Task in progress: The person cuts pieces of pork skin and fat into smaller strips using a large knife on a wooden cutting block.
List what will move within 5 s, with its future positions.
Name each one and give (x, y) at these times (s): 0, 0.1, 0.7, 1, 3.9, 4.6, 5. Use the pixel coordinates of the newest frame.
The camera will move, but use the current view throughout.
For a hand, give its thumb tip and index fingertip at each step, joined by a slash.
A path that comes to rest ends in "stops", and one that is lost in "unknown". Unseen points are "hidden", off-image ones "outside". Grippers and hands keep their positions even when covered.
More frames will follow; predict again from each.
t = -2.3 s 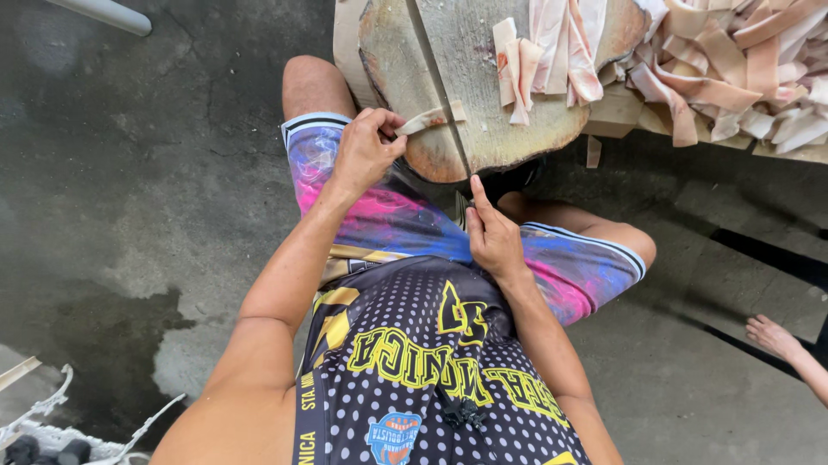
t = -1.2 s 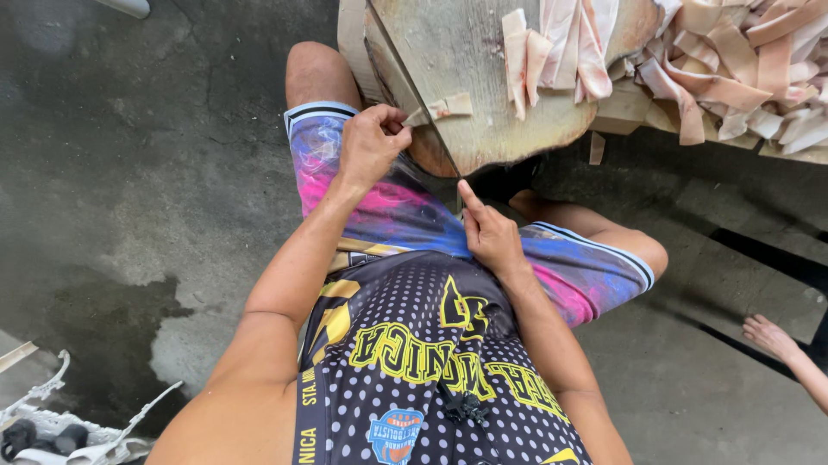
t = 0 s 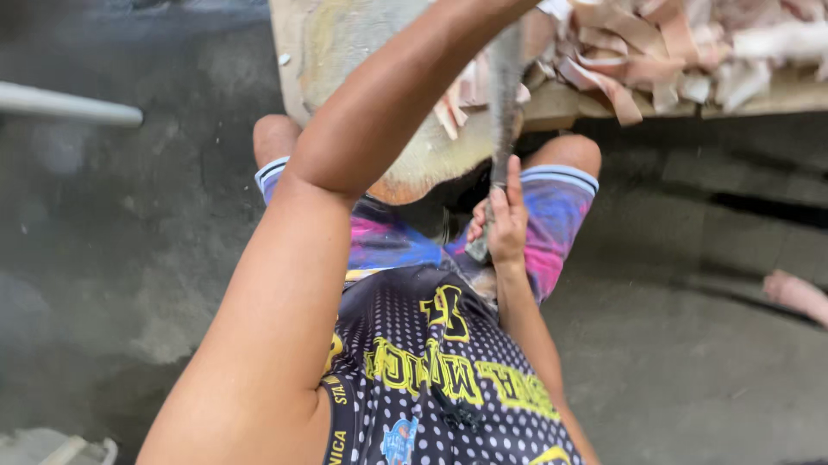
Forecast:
large knife: (502, 110) (513, 112) (473, 102) (540, 96) (491, 121) (432, 93) (458, 94)
bunch of long pork skin strips: (472, 88) (472, 88) (461, 71) (471, 65) hidden hidden hidden
white rectangular pork skin slab: hidden hidden hidden hidden outside (393, 119) (390, 133)
right hand: (493, 199)/(513, 165) (498, 200)/(521, 166) (477, 202)/(493, 167) (513, 202)/(535, 170) (496, 205)/(498, 179) (459, 216)/(469, 181) (476, 230)/(493, 186)

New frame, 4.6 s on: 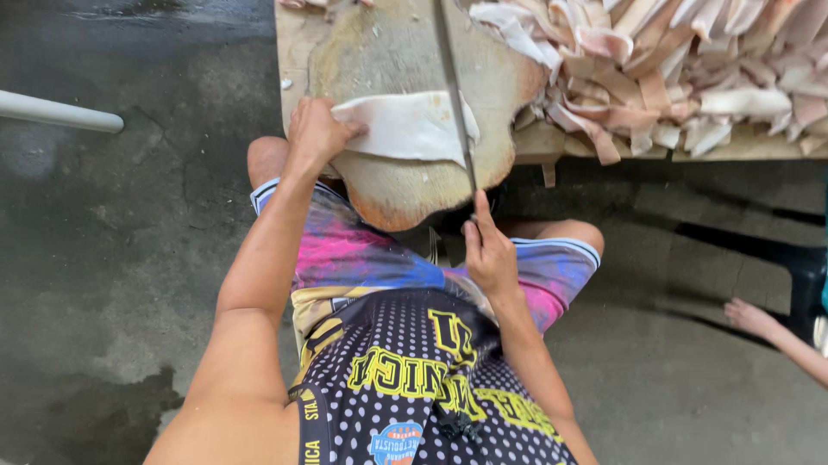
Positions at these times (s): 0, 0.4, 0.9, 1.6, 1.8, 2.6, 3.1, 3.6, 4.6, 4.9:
large knife: (457, 103) (490, 105) (469, 142) (474, 127) (514, 117) (603, 134) (469, 122) (512, 112) (411, 129) (467, 115)
white rectangular pork skin slab: (408, 125) (404, 142) (405, 135) (403, 131) (409, 126) (410, 126) (395, 136) (429, 142) (334, 131) (408, 140)
flat pork skin strip: hidden hidden hidden hidden hidden hidden hidden (465, 137) (381, 78) (466, 50)
left hand: (363, 130)/(336, 112) (360, 131)/(353, 99) (360, 131)/(354, 103) (357, 133)/(353, 107) (368, 132)/(364, 106) (381, 135)/(376, 117) (384, 127)/(385, 104) (425, 119)/(447, 88) (313, 138)/(309, 104) (390, 124)/(398, 103)
right hand: (470, 226)/(484, 192) (493, 240)/(516, 198) (473, 236)/(484, 201) (472, 224)/(484, 190) (512, 246)/(533, 210) (533, 260)/(557, 241) (485, 222)/(495, 187) (506, 225)/(533, 184) (452, 239)/(454, 204) (471, 220)/(482, 186)

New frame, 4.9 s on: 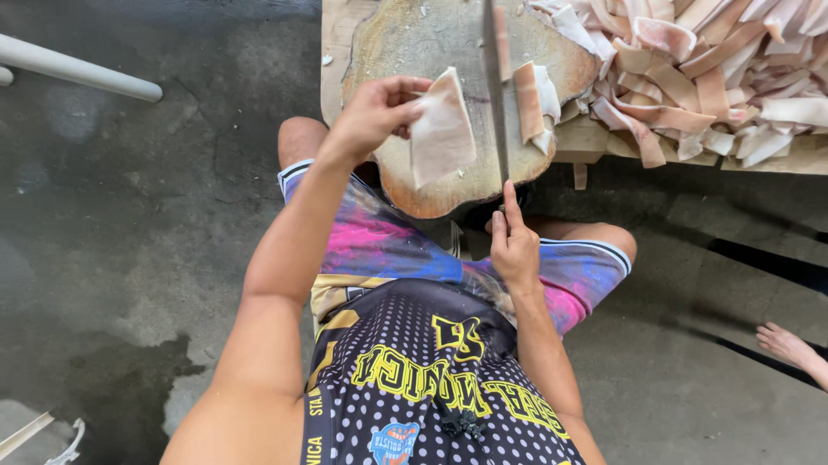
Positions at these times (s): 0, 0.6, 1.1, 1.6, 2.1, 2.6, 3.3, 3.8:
large knife: (498, 110) (463, 112) (458, 124) (602, 124) (443, 118) (630, 128) (561, 160) (564, 182)
bunch of tan and white pork strips: (536, 105) (536, 105) (536, 105) (536, 105) (536, 105) (496, 114) (527, 133) (516, 146)
left hand: (419, 114)/(428, 94) (415, 130)/(409, 107) (423, 157)/(414, 139) (407, 148)/(401, 134) (419, 146)/(414, 115) (432, 151)/(545, 141) (488, 137)/(531, 111) (523, 136)/(522, 127)
right hand: (494, 217)/(507, 183) (481, 221)/(492, 183) (469, 217)/(477, 183) (511, 259)/(546, 249) (472, 220)/(478, 186) (557, 250)/(592, 225) (538, 237)/(562, 208) (541, 252)/(567, 223)

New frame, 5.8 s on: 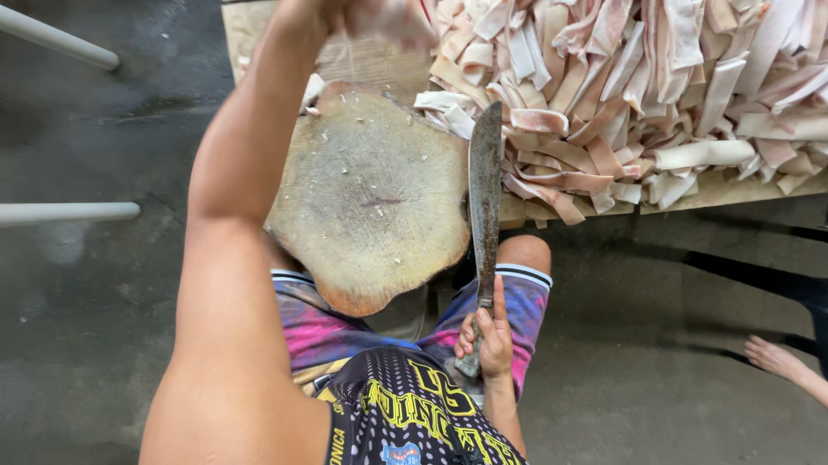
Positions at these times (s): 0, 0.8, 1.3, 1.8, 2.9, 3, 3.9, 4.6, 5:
large knife: (485, 226) (455, 247) (460, 240) (459, 250) (462, 229) (463, 235) (459, 241) (370, 234) (391, 250)
large pork skin sheet with pink meat: (392, 19) (328, 222) (348, 225) (339, 248) (338, 232) (339, 234) (355, 220) (341, 237) (340, 235)
left hand: outside (403, 265)/(380, 235) (419, 278)/(428, 259) (342, 294)/(336, 290) (350, 288)/(352, 271) (357, 295)/(359, 275) (301, 210)/(282, 181) (292, 232)/(291, 221) (291, 235)/(289, 224)
right hand: (482, 312)/(500, 278) (453, 330)/(475, 296) (458, 325)/(478, 291) (462, 330)/(480, 295) (468, 322)/(482, 288) (468, 321)/(484, 287) (458, 325)/(478, 290) (405, 331)/(408, 292) (392, 346)/(398, 331)

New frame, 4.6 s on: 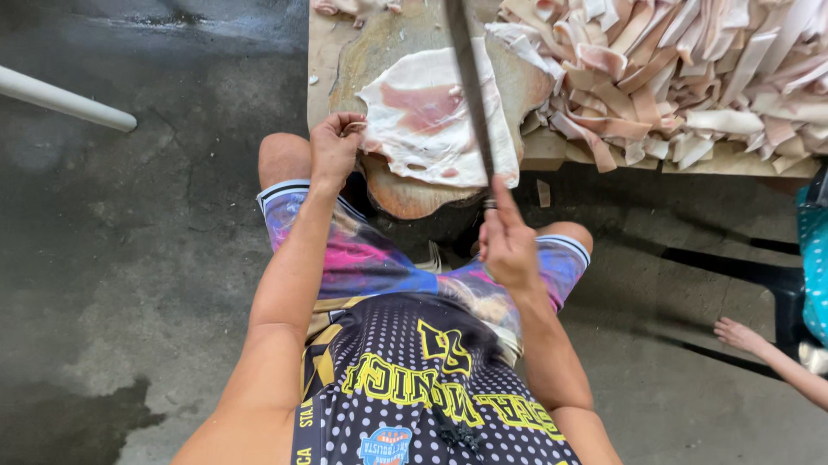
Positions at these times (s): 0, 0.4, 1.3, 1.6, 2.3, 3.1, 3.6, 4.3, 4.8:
large knife: (476, 110) (520, 105) (444, 100) (443, 94) (526, 136) (505, 139) (514, 160) (538, 138) (500, 119)
large pork skin sheet with pink meat: (437, 116) (442, 111) (442, 100) (441, 97) (411, 125) (638, 66) stops
long pink-streaked pork skin slab: hidden hidden hidden hidden (476, 99) (476, 99) (469, 108) (419, 158) (413, 144)
left hand: (362, 127)/(364, 114) (362, 127)/(363, 115) (405, 64)/(407, 56) (405, 60)/(412, 50) (384, 116)/(389, 91) unknown
right hand: (488, 215)/(499, 176) (488, 214)/(507, 189) (455, 195)/(463, 158) (457, 192)/(466, 155) (491, 238)/(518, 210) (487, 229)/(502, 201) (510, 225)/(510, 202) (515, 250)/(543, 217) (494, 216)/(510, 183)

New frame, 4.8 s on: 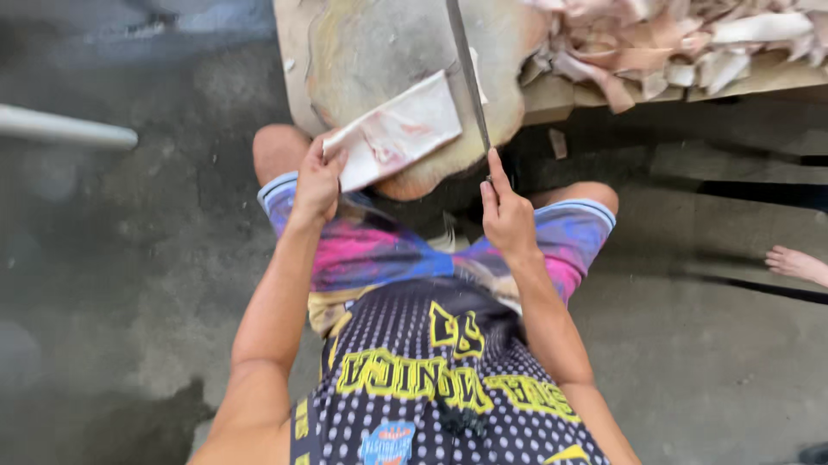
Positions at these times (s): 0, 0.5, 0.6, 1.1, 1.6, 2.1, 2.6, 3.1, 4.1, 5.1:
large knife: (472, 90) (438, 114) (453, 98) (428, 107) (541, 109) (478, 88) (468, 110) (504, 99) (387, 121) (525, 114)
long pink-streaked pork skin slab: (395, 133) (400, 140) (392, 135) (401, 134) (401, 133) (395, 131) (381, 118) (381, 116) (382, 122) hidden
bunch of short pink pork strips: hidden hidden hidden (449, 85) (449, 85) (449, 85) (449, 85) (449, 85) (449, 85) (438, 103)
left hand: (349, 157)/(347, 138) (353, 158)/(351, 140) (353, 156)/(351, 137) (367, 150)/(365, 129) (375, 141)/(373, 128) (373, 138)/(371, 122) (377, 148)/(366, 144) (375, 144)/(373, 147) (348, 137)/(352, 130) (420, 115)/(421, 101)
right hand: (484, 194)/(494, 156) (464, 209)/(468, 175) (471, 200)/(477, 165) (462, 215)/(467, 181) (495, 228)/(520, 198) (487, 196)/(500, 155) (476, 230)/(493, 187) (464, 233)/(461, 214) (422, 210)/(422, 174) (509, 210)/(531, 177)

